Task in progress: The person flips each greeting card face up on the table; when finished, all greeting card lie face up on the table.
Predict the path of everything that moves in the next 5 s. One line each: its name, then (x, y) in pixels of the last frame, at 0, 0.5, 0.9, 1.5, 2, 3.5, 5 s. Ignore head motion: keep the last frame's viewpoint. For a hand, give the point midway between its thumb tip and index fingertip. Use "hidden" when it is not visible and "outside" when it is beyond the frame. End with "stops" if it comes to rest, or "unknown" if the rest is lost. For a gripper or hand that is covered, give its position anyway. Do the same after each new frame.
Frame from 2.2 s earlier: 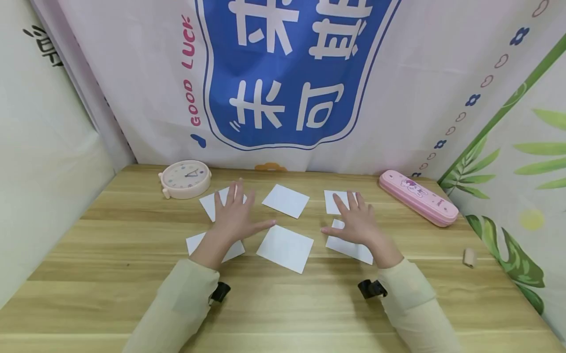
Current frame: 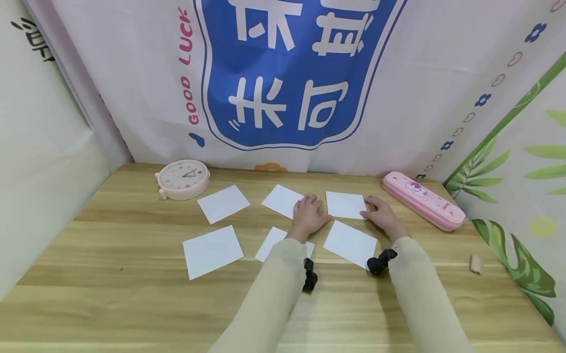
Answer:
plum blossom greeting card: (347, 205) (346, 205) (347, 205) (347, 201) (340, 197) (336, 189) (336, 195)
left hand: (318, 208) (321, 207) (320, 206) (319, 203) (314, 197) (306, 191) (311, 197)
right hand: (355, 204) (354, 204) (355, 205) (356, 198) (351, 195) (348, 190) (347, 199)

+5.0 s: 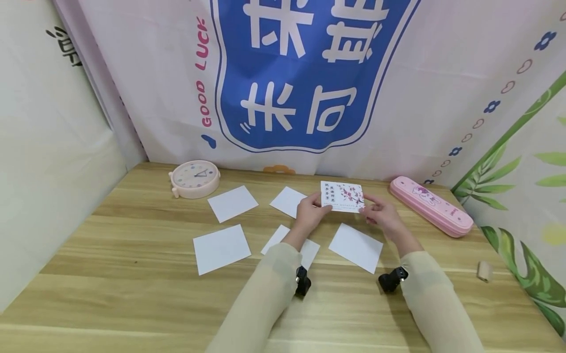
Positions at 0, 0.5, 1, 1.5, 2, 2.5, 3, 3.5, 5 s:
left hand: (318, 199) (325, 206) (322, 209) (321, 210) (324, 208) (327, 203) (319, 217) (318, 235) (325, 244)
right hand: (354, 202) (356, 206) (355, 212) (355, 213) (357, 212) (359, 211) (366, 229) (371, 239) (370, 243)

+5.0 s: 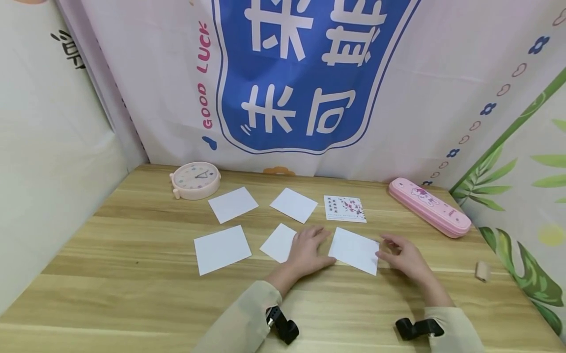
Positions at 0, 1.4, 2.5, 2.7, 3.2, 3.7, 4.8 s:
sunflower greeting card: (354, 250) (354, 250) (354, 251) (354, 251) (355, 250) (354, 247) (359, 237)

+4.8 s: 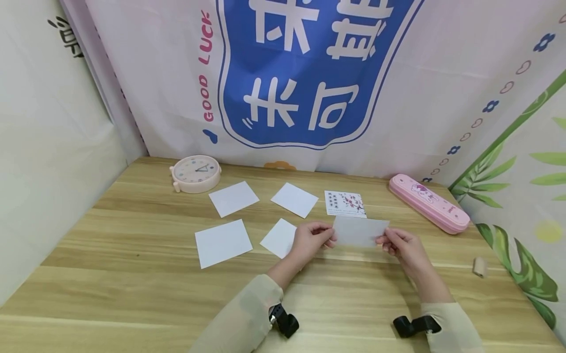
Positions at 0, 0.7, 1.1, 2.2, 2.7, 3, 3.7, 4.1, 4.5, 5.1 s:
sunflower greeting card: (360, 232) (357, 241) (357, 240) (355, 244) stops
left hand: (327, 230) (326, 232) (329, 236) (329, 255) (329, 255) (329, 256) (328, 251) (307, 219) (278, 191) (269, 190)
right hand: (375, 232) (371, 241) (370, 244) (366, 251) (366, 251) (366, 251) (366, 248) (352, 221) (321, 202) (299, 198)

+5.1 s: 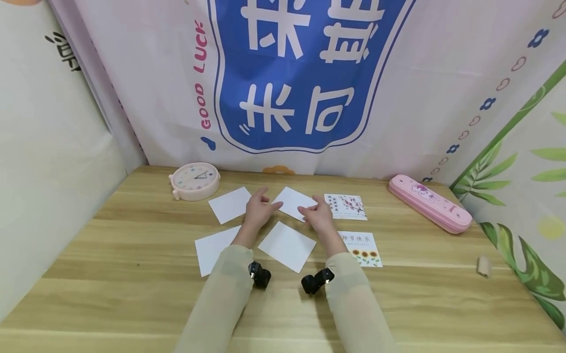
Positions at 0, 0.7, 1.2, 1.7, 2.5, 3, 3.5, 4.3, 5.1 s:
red calligraphy greeting card: (294, 204) (293, 204) (291, 205) (289, 207) (285, 207) stops
left hand: (268, 194) (270, 200) (266, 202) (264, 205) (264, 209) (264, 209) (260, 209) (256, 199) (254, 198)
right hand: (297, 201) (298, 214) (299, 212) (298, 211) (294, 212) (294, 212) (293, 213) (294, 205) (300, 201)

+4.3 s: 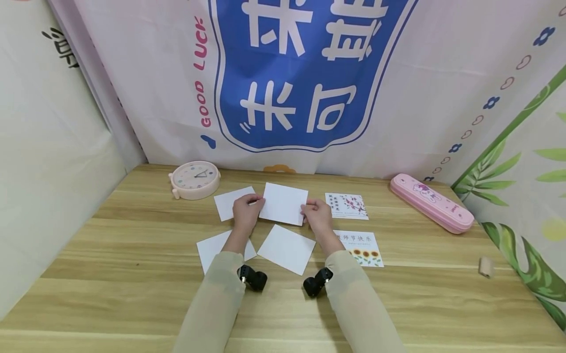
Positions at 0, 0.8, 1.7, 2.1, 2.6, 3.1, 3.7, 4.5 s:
left hand: (256, 198) (255, 198) (257, 203) (264, 202) (270, 210) (268, 206) (268, 205) (261, 198)

